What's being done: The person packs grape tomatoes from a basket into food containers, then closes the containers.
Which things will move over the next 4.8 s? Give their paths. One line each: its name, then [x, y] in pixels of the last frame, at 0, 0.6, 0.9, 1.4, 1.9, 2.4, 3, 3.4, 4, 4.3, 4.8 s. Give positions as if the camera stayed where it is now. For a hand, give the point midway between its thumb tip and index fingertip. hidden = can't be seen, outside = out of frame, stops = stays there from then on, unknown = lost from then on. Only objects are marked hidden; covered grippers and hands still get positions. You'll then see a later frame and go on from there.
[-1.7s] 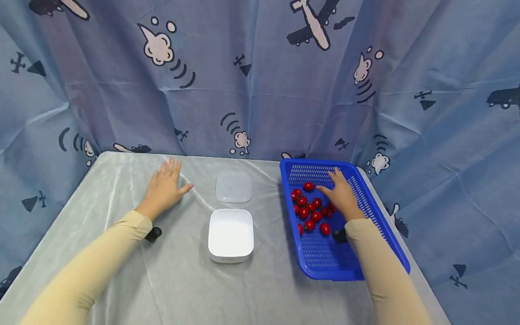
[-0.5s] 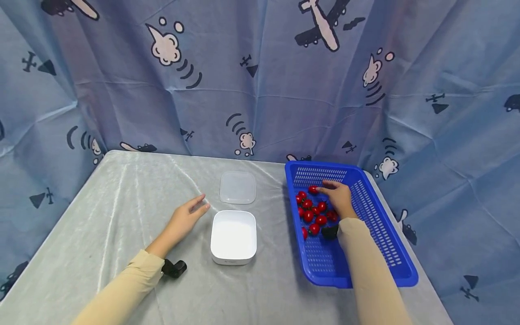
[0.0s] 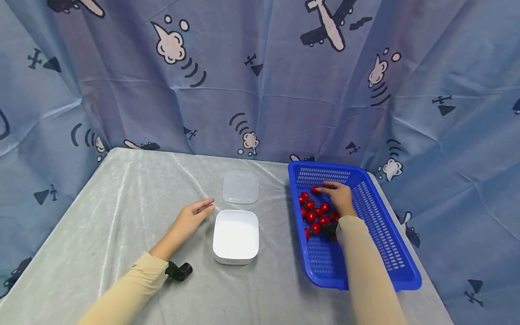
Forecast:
red grape tomato: [316, 190] [314, 190] [313, 190] [311, 189] [312, 187] [318, 178] [307, 183] [294, 187] [276, 192] [265, 196] [243, 209]
left hand: [223, 202] [229, 208] [230, 210] stops
right hand: [329, 186] [325, 188] [324, 188] [321, 188] [322, 186] [329, 177] [317, 181] [305, 184] [288, 191] [277, 194] [254, 207]

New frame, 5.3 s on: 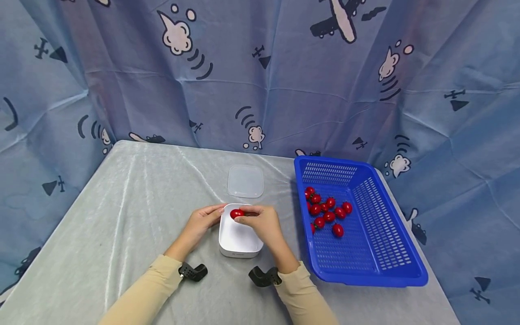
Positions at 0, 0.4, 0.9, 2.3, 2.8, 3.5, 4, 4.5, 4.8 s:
red grape tomato: [236, 214] [232, 214] [229, 217] [228, 222] stops
right hand: [246, 213] [241, 214] [238, 217] [251, 205] [307, 181] [355, 180] [358, 189] [359, 196] [359, 199]

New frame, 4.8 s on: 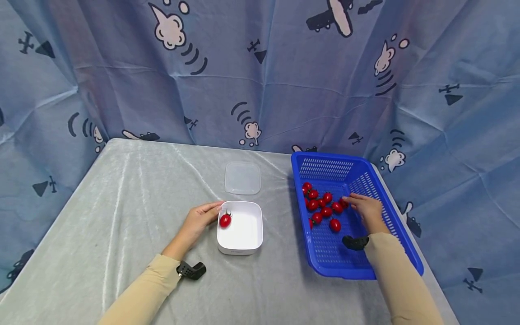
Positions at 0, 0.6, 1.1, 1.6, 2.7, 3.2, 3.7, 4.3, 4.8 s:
red grape tomato: [343, 203] [344, 203] [342, 191] [320, 177] [270, 181] [253, 196] [244, 209] [237, 211] [234, 213]
right hand: [356, 195] [353, 197] [353, 185] [331, 171] [282, 174] [263, 189] [254, 203] [244, 208] [241, 210]

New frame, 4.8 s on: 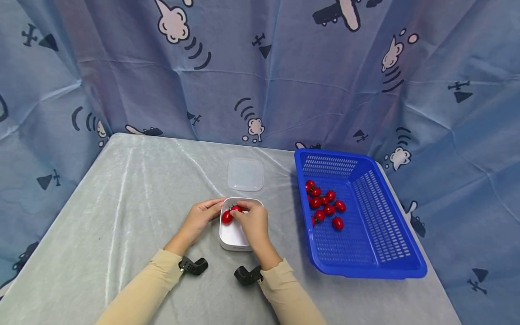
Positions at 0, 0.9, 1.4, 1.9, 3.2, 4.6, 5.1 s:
red grape tomato: [310, 185] [310, 185] [310, 185] [310, 185] [310, 185] [311, 184] [314, 165]
right hand: [243, 207] [243, 210] [256, 195] [314, 158] [325, 171] [319, 181] [322, 160]

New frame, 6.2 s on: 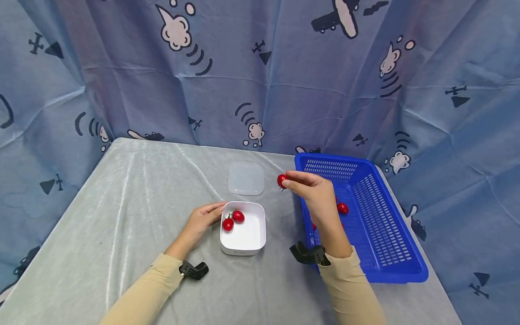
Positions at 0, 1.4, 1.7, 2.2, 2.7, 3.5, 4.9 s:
red grape tomato: [283, 181] [239, 210] [234, 212] [231, 213] stops
right hand: [295, 175] [248, 207] [242, 208] [240, 210] [245, 203] [297, 175] [355, 191]

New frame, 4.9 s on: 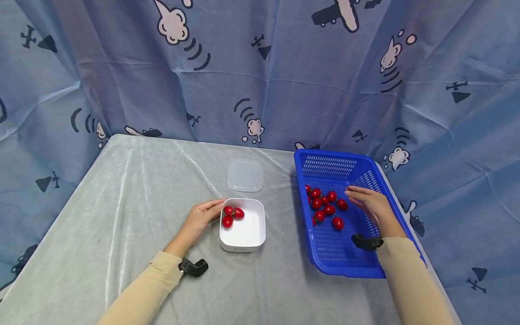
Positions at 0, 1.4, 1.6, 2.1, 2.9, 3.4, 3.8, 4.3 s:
red grape tomato: [341, 204] [345, 196] [347, 191] [320, 185] [273, 189] [256, 196] [245, 205] [239, 209]
right hand: [354, 188] [354, 192] [356, 186] [331, 179] [285, 184] [267, 192] [255, 200] [247, 206]

